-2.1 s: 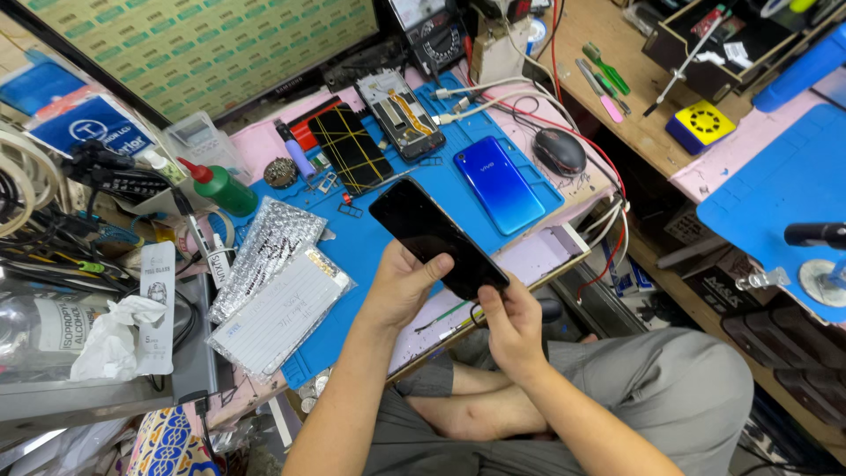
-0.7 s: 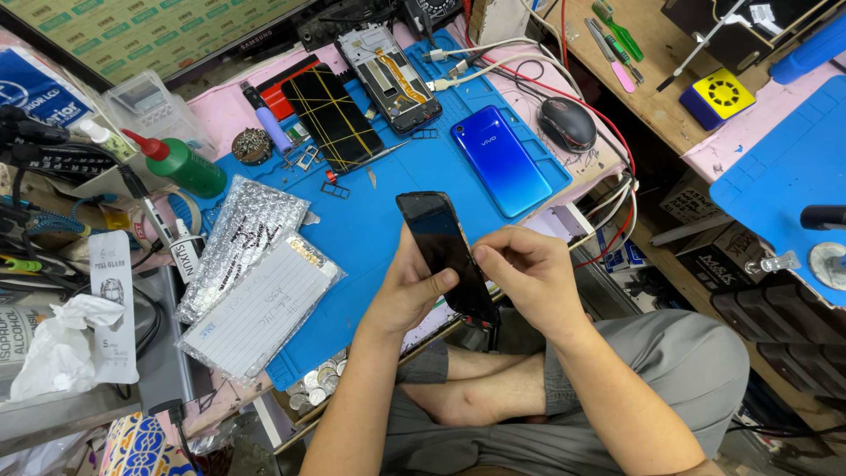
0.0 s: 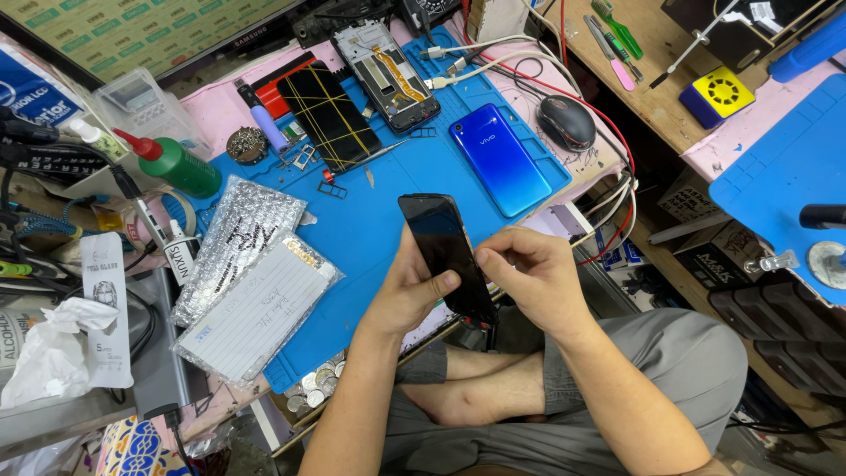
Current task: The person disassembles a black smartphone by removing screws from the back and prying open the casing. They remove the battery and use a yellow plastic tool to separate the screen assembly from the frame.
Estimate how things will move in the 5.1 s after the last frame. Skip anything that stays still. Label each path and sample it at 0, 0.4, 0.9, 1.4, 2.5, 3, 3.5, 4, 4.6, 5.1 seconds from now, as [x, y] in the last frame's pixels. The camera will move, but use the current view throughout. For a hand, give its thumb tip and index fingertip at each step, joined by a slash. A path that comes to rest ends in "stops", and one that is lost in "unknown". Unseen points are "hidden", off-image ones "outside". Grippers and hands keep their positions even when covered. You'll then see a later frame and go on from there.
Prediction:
black smartphone: [446, 255] [451, 253] [455, 254] [454, 249] [460, 249] [460, 250] [458, 250] [456, 251] [455, 252] [447, 230]
black charging cable with red plug: [485, 328] [485, 327] [486, 329] [487, 325] [488, 325] [489, 326] [490, 327] [489, 328] [486, 331] [496, 303]
left hand: [459, 276]/[439, 202] [463, 274]/[445, 201] [469, 272]/[446, 199] [467, 269]/[446, 204] [473, 266]/[449, 197] [471, 269]/[445, 194] [470, 270]/[450, 198] [466, 273]/[453, 204] [464, 274]/[452, 201] [454, 249]/[424, 184]
right hand: [483, 256]/[480, 256] [489, 251]/[484, 251] [491, 250]/[487, 252] [490, 245]/[487, 247] [497, 240]/[492, 240] [496, 243]/[493, 244] [495, 244]/[491, 246] [491, 247]/[487, 251] [492, 250]/[486, 251] [511, 273]/[490, 263]

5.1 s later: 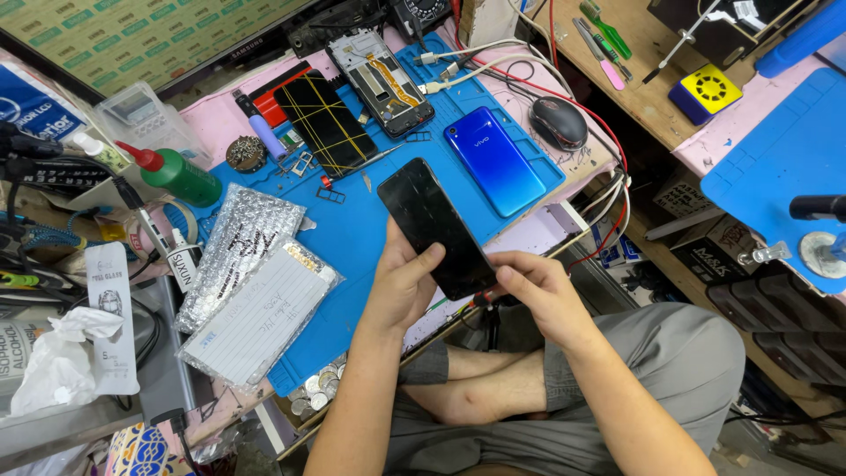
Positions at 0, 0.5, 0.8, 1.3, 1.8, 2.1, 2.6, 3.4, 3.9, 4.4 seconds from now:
plastic packet with white lined card: [260, 315] [260, 315] [260, 315] [284, 305] [275, 319] [324, 351] [424, 343] [295, 105] [296, 118] [296, 118]
black charging cable with red plug: [486, 299] [462, 297] [459, 297] [462, 296] [460, 291] [467, 301] [467, 301] [467, 301] [470, 294] [463, 303]
left hand: [443, 247]/[413, 184] [447, 239]/[424, 201] [448, 239]/[400, 203] [292, 327]/[236, 276] [273, 337]/[244, 309] [312, 380]/[297, 334] [413, 350]/[403, 287] [294, 110]/[269, 97] [361, 250]/[356, 229] [373, 263]/[372, 249]
right hand: [501, 269]/[481, 260] [482, 277]/[468, 282] [478, 275]/[469, 285] [482, 275]/[471, 284] [498, 275]/[481, 274] [495, 327]/[499, 297] [461, 347]/[453, 335] [529, 265]/[519, 267] [478, 271]/[471, 284] [473, 275]/[466, 284]

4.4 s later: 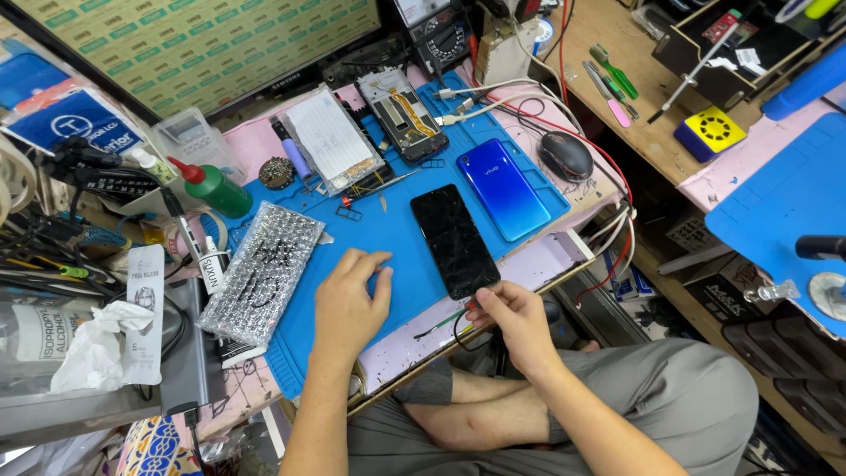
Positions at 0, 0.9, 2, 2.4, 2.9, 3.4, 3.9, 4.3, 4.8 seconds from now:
black charging cable with red plug: [469, 311] [467, 308] [471, 322] [462, 330] [462, 328] [461, 333] [467, 333] stops
right hand: [482, 292]/[476, 300] [489, 296]/[501, 285] [488, 314]/[490, 302] [465, 337]/[471, 320] [461, 335]/[462, 311] [462, 338]/[458, 313] [460, 342]/[454, 329] [456, 351]/[451, 335] [457, 351]/[451, 335]

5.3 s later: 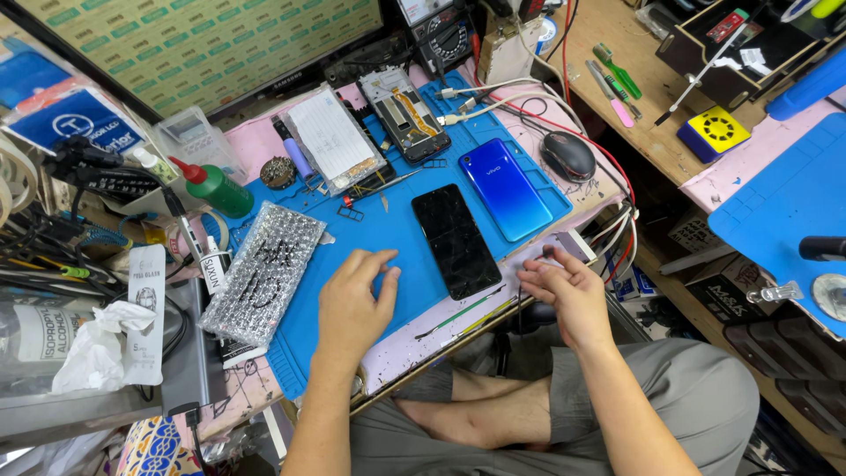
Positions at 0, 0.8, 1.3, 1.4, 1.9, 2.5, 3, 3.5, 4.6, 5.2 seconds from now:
black smartphone: [456, 242] [405, 236] [381, 238] [388, 236] [407, 261] [409, 260] [409, 260] [409, 260] [409, 260] [415, 264]
black charging cable with red plug: [521, 284] [509, 273] [507, 271] [510, 270] [506, 273] [505, 274] [507, 273] [506, 273] hidden hidden
precision screwdriver with red cap: [381, 186] [381, 186] [381, 186] [381, 186] [381, 186] [381, 186] [379, 195] [372, 218] [414, 200] [382, 198]
left hand: [397, 272]/[396, 255] [392, 241]/[391, 184] [338, 263]/[366, 189] [352, 252]/[376, 189] [401, 249]/[414, 218] [361, 221]/[355, 204] [348, 205]/[308, 159] [351, 195]/[318, 149] [424, 212]/[434, 194] [455, 245]/[457, 214]
right hand: [546, 264]/[546, 249] [537, 271]/[533, 249] [538, 269]/[531, 259] [540, 268]/[532, 258] [538, 267]/[530, 259] [536, 269]/[528, 260] [537, 268]/[530, 258] [536, 269]/[529, 259] [453, 223]/[450, 181] [431, 233]/[422, 206]

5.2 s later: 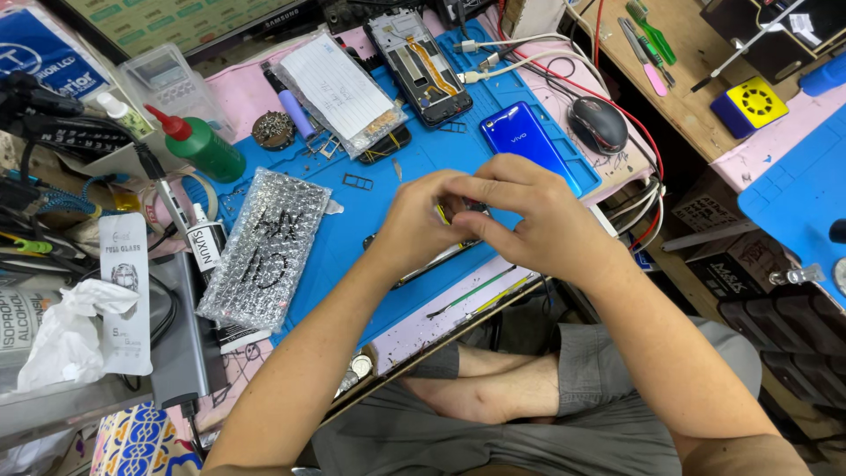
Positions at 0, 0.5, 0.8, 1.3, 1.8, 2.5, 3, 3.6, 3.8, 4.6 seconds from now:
precision screwdriver with red cap: [473, 208] [488, 227] [491, 217] [484, 227] [494, 203] [522, 209] [513, 211] [505, 215] [512, 212] [502, 184]
left hand: [478, 230]/[482, 194] [457, 219]/[456, 216] [435, 197]/[433, 197] [443, 214]/[446, 209] [461, 230]/[460, 222] [436, 192]/[440, 184] [429, 182]/[433, 174] [429, 188]/[435, 181] [432, 192]/[439, 183] [445, 197]/[454, 187]
right hand: [465, 221]/[457, 191] [484, 223]/[476, 212] [484, 220]/[470, 209] [478, 246]/[478, 222] [496, 209]/[495, 188] [510, 218]/[505, 200] [492, 218]/[500, 202] [506, 219]/[482, 202] [497, 233]/[495, 206] [497, 196]/[497, 180]

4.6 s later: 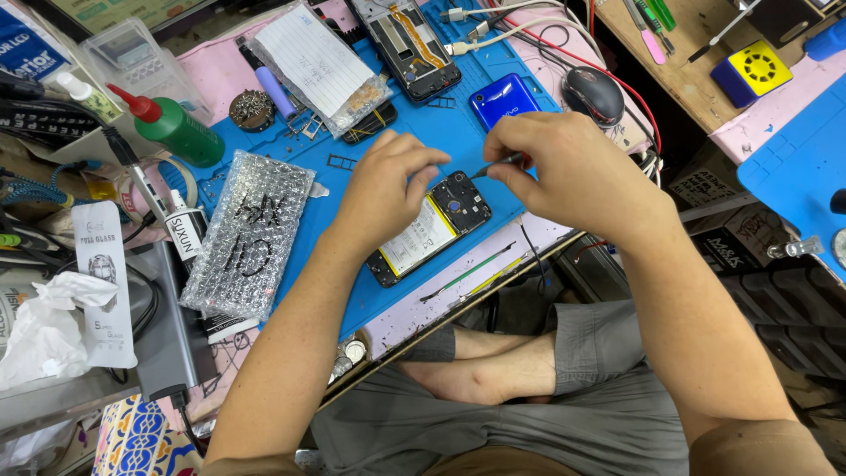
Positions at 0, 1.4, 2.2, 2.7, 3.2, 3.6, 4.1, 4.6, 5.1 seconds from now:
precision screwdriver with red cap: [500, 164] [481, 170] [483, 171] [467, 177] [473, 167] [471, 167] [462, 155] [459, 158] [442, 161]
right hand: [492, 177]/[492, 160] [477, 161]/[472, 149] [482, 174]/[474, 161] [470, 187]/[456, 176] [463, 188]/[441, 161] [470, 170]/[467, 158] [468, 153]/[452, 142] [466, 160]/[446, 150] [440, 159]/[418, 146]

